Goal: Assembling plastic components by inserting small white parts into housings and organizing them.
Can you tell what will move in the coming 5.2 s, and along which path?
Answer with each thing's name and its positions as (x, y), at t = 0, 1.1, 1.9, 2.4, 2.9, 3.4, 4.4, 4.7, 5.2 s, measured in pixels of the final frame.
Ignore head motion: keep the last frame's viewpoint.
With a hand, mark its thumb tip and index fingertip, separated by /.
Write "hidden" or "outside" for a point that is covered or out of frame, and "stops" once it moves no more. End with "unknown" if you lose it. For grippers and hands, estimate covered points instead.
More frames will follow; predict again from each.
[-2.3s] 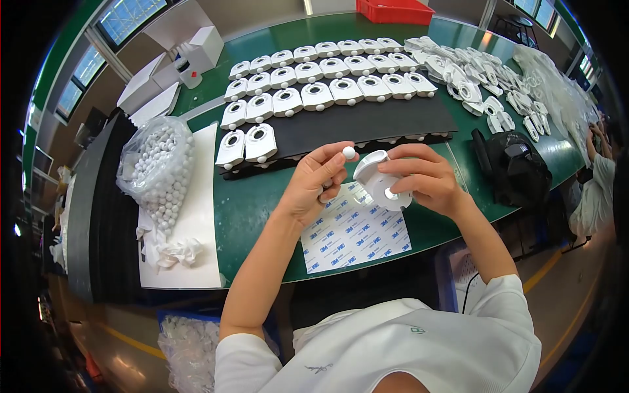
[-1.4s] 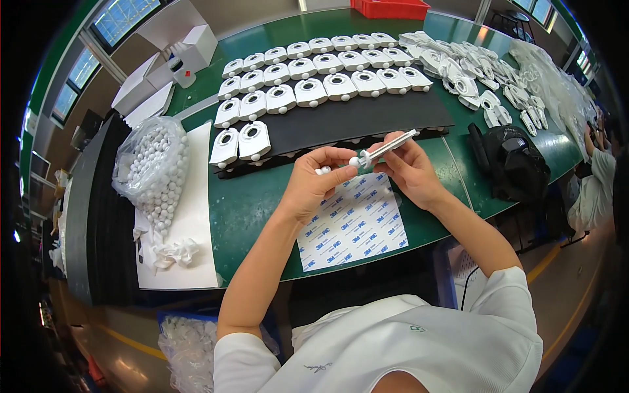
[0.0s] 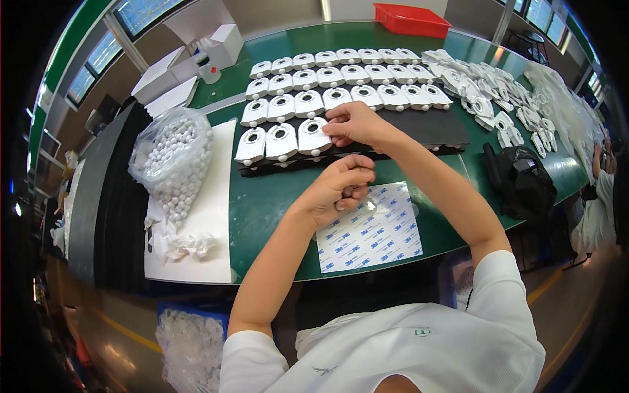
white plastic housing: hidden (475, 102) (376, 200) (373, 203) (414, 195) (412, 173) (397, 149) (360, 123) (343, 131)
small white ball cap: hidden (356, 168) (356, 153) (359, 154) (367, 163) (372, 166) (374, 175) (365, 143) (346, 147)
left hand: (369, 178)/(368, 166) (353, 149)/(364, 169) (354, 152)/(357, 153) (356, 157)/(361, 150) (365, 168)/(368, 152) (370, 174)/(371, 162) (381, 184)/(365, 172) (318, 158)/(305, 140) (316, 159)/(307, 140)
right hand: (324, 128)/(327, 119) (485, 110)/(486, 105) (389, 205)/(386, 197) (387, 205)/(382, 199) (415, 195)/(419, 186) (412, 180)/(415, 172) (403, 159)/(396, 136) (371, 118)/(370, 106) (357, 123)/(359, 113)

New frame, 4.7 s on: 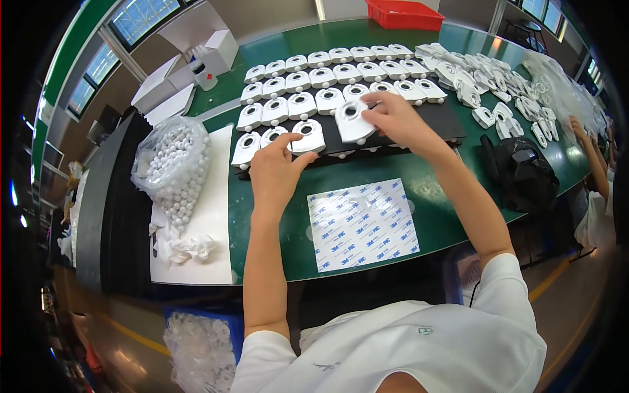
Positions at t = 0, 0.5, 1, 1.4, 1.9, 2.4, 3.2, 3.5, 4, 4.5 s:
white plastic housing: (354, 122) (338, 130) stops
small white ball cap: (361, 141) (343, 146) stops
left hand: (313, 158)/(300, 141) (312, 159)/(302, 141) (315, 142)/(312, 136) (317, 143)/(313, 136) (315, 143)/(309, 136) (268, 142)/(264, 138) (191, 187)/(183, 187) (195, 184)/(189, 184) (200, 175)/(193, 174) (201, 178)/(195, 177)
right hand: (365, 116)/(363, 104) (351, 121)/(354, 111) (516, 302)/(386, 351) (553, 302)/(446, 351) (566, 303)/(466, 353) (526, 96)/(533, 89) (509, 73)/(516, 77) (508, 76)/(512, 86) (536, 98)/(544, 98) (530, 105)/(527, 102)

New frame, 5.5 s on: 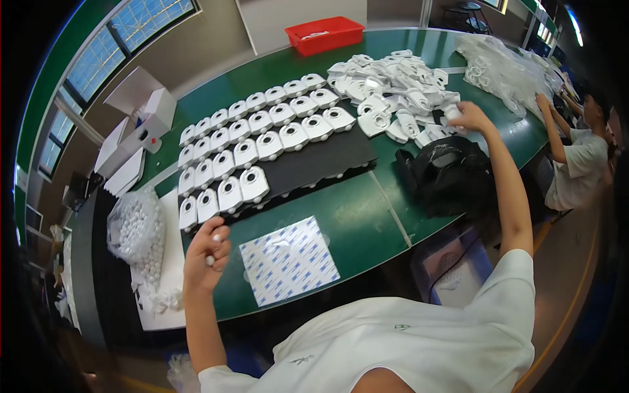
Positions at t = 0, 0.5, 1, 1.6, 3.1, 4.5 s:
white plastic housing: (453, 116) (364, 209) (324, 234) (282, 245) (292, 240) (299, 211)
small white ball cap: (217, 238) (251, 215) (241, 217) (241, 220) (259, 221) (275, 226)
left hand: (215, 239)/(217, 223) (248, 201)/(265, 207) (246, 207)/(250, 201) (248, 212)/(254, 199) (267, 221)/(269, 205) (284, 228)/(282, 215)
right hand: (453, 128)/(458, 112) (373, 215)/(374, 193) (339, 232)/(339, 224) (302, 241)/(299, 234) (319, 232)/(314, 235) (311, 207)/(308, 202)

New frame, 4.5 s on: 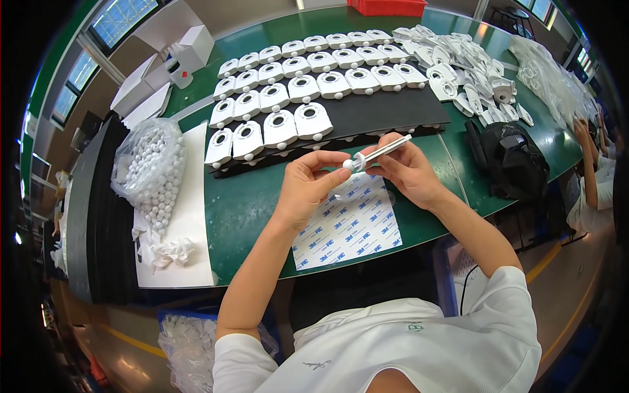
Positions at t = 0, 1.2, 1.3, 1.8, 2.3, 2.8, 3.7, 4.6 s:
white plastic housing: (380, 152) (368, 110) (354, 115) (346, 113) stops
white plastic housing: hidden hidden hidden hidden (451, 89) (407, 160) (346, 196) (387, 192)
small white ball cap: (348, 165) (371, 127) (361, 130) (353, 128) stops
small white ball cap: hidden (288, 160) (287, 160) (298, 153) (303, 148) (313, 145) (307, 143) (339, 162)
left hand: (349, 173)/(346, 159) (284, 151)/(293, 134) (286, 153)/(290, 135) (287, 140)/(306, 145) (290, 136)/(312, 138) (312, 144)/(319, 144) (306, 142)/(316, 136) (336, 159)/(342, 159)
right hand: (382, 155)/(379, 150) (378, 101)/(373, 93) (365, 103)/(359, 96) (397, 86)/(394, 74) (460, 100)/(459, 84) (419, 165)/(421, 151) (368, 192)/(365, 183) (396, 191)/(408, 184)

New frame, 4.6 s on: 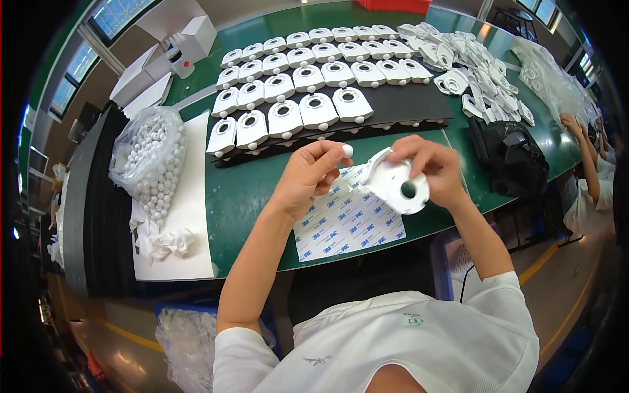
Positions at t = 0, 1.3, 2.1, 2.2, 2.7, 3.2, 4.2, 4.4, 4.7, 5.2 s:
white plastic housing: (396, 182) (394, 149) (382, 127) (389, 102) stops
white plastic housing: (451, 83) (451, 83) (451, 83) (451, 83) (451, 83) (452, 84) (351, 182) (356, 182) (348, 192) (397, 164)
small white ball cap: (347, 151) (360, 160) (366, 158) (372, 148) (391, 116) stops
small white ball cap: hidden hidden hidden hidden (283, 173) (292, 160) (313, 133) (317, 132) (322, 132) (338, 144)
left hand: (342, 149)/(347, 150) (359, 172)/(357, 157) (357, 165)/(342, 161) (338, 152)/(327, 154) (275, 136)/(293, 134) (308, 161)/(314, 138) (296, 125)/(321, 132) (307, 128)/(323, 128) (317, 134)/(322, 127) (333, 147)/(339, 136)
right hand: (401, 183)/(413, 176) (392, 157)/(387, 141) (394, 136)/(385, 115) (403, 111)/(397, 93) (395, 94)/(395, 88) (463, 86)/(445, 73) (368, 186)/(365, 178) (371, 183)/(369, 176) (369, 188)/(363, 181) (394, 168)/(394, 160)

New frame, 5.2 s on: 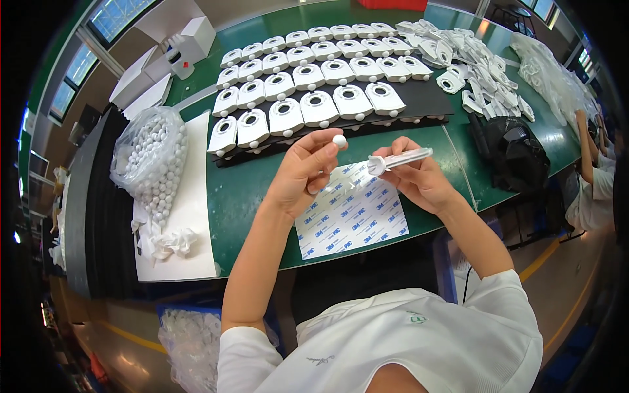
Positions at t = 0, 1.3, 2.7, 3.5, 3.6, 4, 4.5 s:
white plastic housing: (399, 160) (393, 148) (411, 95) stops
white plastic housing: hidden hidden hidden (481, 74) (481, 74) (451, 120) (411, 145)
small white ball cap: (339, 141) (358, 164) (421, 112) hidden hidden hidden hidden
small white ball cap: hidden hidden (303, 164) (314, 126) (315, 121) (318, 124) hidden
left hand: (335, 144)/(340, 133) (361, 167)/(358, 151) (293, 155)/(291, 121) (301, 115)/(319, 128) (301, 111)/(317, 127) (310, 113)/(309, 112) (306, 118)/(315, 124)
right hand: (395, 164)/(396, 156) (392, 150)/(390, 141) (429, 88)/(426, 86) (492, 74)/(493, 73) (496, 77)/(492, 75) (466, 121)/(469, 101) (425, 153)/(425, 147)

